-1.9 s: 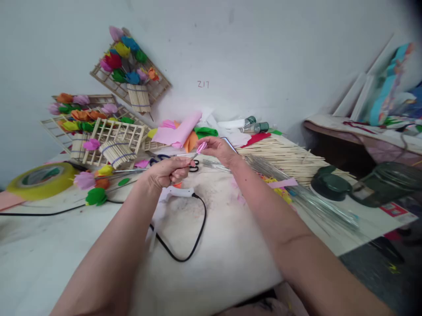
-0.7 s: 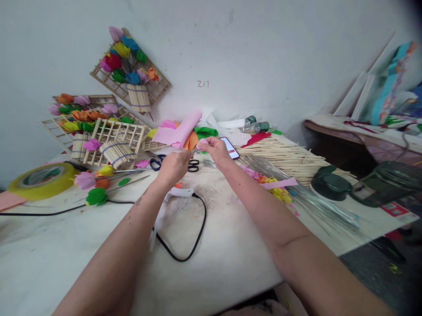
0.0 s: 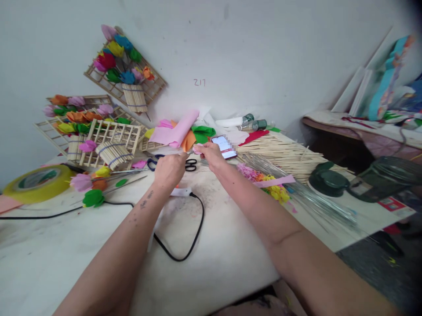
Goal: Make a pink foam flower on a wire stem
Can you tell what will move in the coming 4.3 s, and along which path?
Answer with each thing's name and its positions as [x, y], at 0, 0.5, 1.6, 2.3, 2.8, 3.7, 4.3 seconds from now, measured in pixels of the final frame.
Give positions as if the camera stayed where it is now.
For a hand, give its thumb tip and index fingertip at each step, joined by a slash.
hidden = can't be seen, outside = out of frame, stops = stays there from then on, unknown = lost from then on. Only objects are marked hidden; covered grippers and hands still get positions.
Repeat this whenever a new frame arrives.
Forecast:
left hand: [182, 160]/[184, 160] [186, 157]/[181, 158] [186, 163]/[188, 168] [184, 160]/[185, 162] [186, 161]/[183, 164] [183, 159]/[180, 162] [183, 157]/[176, 160]
right hand: [192, 145]/[198, 148] [193, 145]/[198, 147] [193, 155]/[191, 150] [193, 152]/[196, 153] [192, 153]/[195, 155] [191, 151]/[194, 152] [191, 150]/[194, 151]

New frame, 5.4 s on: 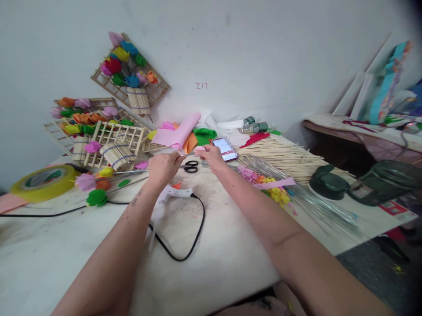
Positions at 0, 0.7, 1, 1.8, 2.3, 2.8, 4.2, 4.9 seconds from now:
left hand: [184, 157]/[177, 159] [184, 156]/[183, 162] [184, 156]/[185, 162] [186, 162]/[187, 167] [190, 160]/[191, 167] [188, 155]/[187, 160] stops
right hand: [194, 150]/[196, 151] [201, 142]/[199, 139] [200, 153]/[194, 147] [198, 148]/[195, 143] [196, 149]/[199, 150] [198, 143]/[202, 145] [203, 133]/[198, 146] [189, 156]/[190, 154]

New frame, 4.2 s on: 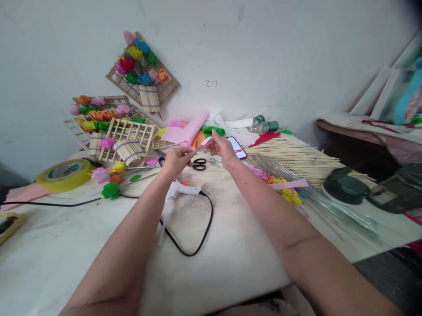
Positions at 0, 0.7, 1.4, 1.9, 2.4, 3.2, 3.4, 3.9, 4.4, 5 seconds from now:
pink foam flower on wire stem: [205, 142] [205, 143] [181, 128] [186, 127] stops
left hand: [197, 152]/[195, 158] [198, 155]/[195, 160] [179, 142]/[179, 146] [182, 142]/[182, 148] stops
right hand: [213, 131]/[207, 144] [199, 153]/[199, 152] [227, 126]/[231, 141] [202, 167]/[209, 168] [231, 147]/[223, 139] [229, 156]/[239, 144] [227, 155]/[237, 143] [224, 154]/[235, 142] [225, 153]/[235, 141] [225, 136]/[227, 132]

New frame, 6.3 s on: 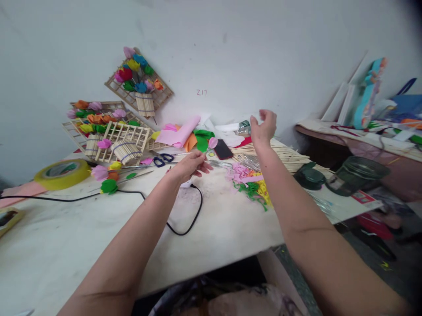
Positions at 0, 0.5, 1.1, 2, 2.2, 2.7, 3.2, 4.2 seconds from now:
pink foam flower on wire stem: [212, 144] [201, 140] [190, 148] [184, 150] [180, 149] [178, 148] [173, 143] [185, 152]
left hand: [209, 155]/[206, 160] [197, 153]/[198, 160] [188, 162]/[191, 167] [185, 166]/[187, 169] [181, 165]/[183, 168] [179, 163]/[180, 167] [176, 159]/[177, 162] [184, 166]/[181, 170]
right hand: [255, 118]/[258, 113] [209, 147]/[209, 145] [204, 162]/[196, 159] [198, 165]/[192, 160] [196, 169]/[188, 164] [189, 178]/[180, 172] [187, 167]/[192, 172] [210, 162]/[206, 160]

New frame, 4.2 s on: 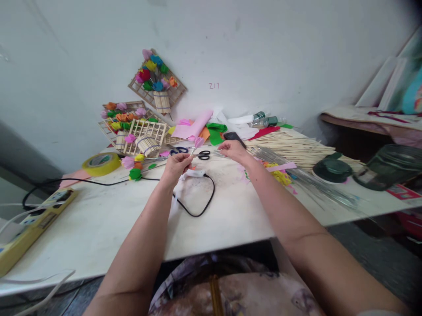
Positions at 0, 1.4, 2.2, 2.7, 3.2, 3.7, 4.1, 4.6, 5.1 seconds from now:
pink foam flower on wire stem: [198, 143] [176, 136] [170, 138] [178, 136] [187, 137] [199, 140] [191, 138] [195, 140] [207, 144]
left hand: [197, 156]/[195, 159] [192, 152]/[193, 151] [190, 154]/[190, 154] [197, 152]/[195, 157] [203, 156]/[199, 160] [202, 158]/[200, 162] [207, 157]/[202, 162] [209, 160]/[204, 165] [208, 165]/[205, 168]
right hand: [222, 153]/[218, 151] [207, 166]/[197, 166] [206, 166]/[193, 162] [205, 150]/[203, 150] [203, 157]/[201, 155] [202, 157]/[203, 159] [214, 152]/[211, 153] [208, 160]/[206, 162] [210, 165]/[208, 167]

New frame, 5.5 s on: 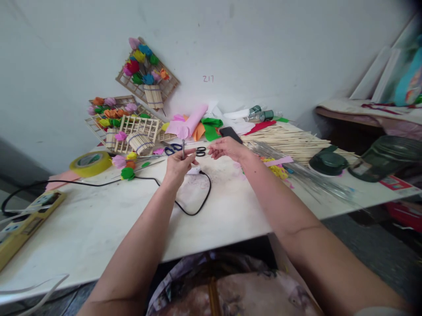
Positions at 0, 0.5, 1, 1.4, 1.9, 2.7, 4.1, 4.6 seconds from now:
pink foam flower on wire stem: [183, 134] [191, 138] [206, 142] [207, 141] [177, 129] [197, 126] [196, 127] [200, 127]
left hand: [199, 155]/[197, 152] [203, 152]/[204, 159] [206, 157]/[200, 168] [201, 154]/[195, 163] [199, 147]/[196, 152] [210, 136]/[208, 146] [206, 138]/[212, 141] [208, 139]/[216, 141]
right hand: [208, 147]/[209, 150] [207, 142]/[210, 149] [202, 149]/[206, 153] [204, 146]/[205, 150] [198, 149]/[197, 153] [206, 147]/[208, 149] [220, 140]/[226, 145] [213, 142]/[215, 147]

